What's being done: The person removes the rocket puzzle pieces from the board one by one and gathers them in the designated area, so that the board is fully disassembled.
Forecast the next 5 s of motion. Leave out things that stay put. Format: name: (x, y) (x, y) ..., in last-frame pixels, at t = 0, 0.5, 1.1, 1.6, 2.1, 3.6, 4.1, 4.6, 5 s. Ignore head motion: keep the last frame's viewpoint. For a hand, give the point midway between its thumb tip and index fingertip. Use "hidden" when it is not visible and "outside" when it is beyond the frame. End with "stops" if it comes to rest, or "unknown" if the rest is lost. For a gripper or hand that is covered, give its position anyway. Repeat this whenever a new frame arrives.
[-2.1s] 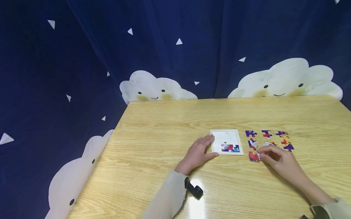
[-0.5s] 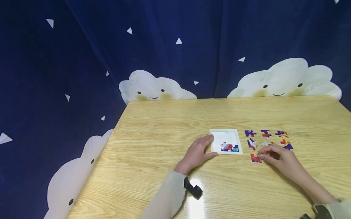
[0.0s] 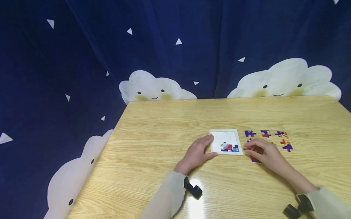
white and purple edge puzzle piece: (224, 147) (224, 147) (225, 147) (225, 147) (225, 147) (225, 148) (226, 146) (233, 146) (242, 148)
right hand: (246, 150) (230, 145) (227, 148) (227, 147) (227, 146) (229, 147) (230, 145) (236, 145) (245, 145)

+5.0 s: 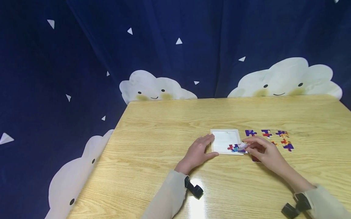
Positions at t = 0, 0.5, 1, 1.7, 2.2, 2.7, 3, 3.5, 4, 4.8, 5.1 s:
white and purple edge puzzle piece: (242, 147) (254, 150) (267, 154) (275, 156) stops
right hand: (246, 145) (259, 149) (272, 152) (280, 154) (279, 155) (279, 154) (278, 152) (278, 153) (272, 153) (242, 148) (235, 148)

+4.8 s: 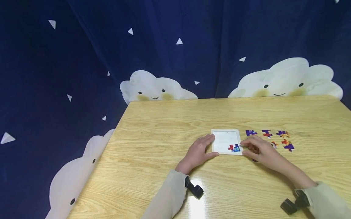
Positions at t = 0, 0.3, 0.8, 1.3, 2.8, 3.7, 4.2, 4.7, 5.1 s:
red and blue corner puzzle piece: (234, 148) (234, 148) (234, 148) (235, 148) (252, 151) (282, 156) (291, 158) stops
right hand: (243, 149) (236, 148) (233, 149) (235, 149) (253, 148) (283, 151) (295, 153) stops

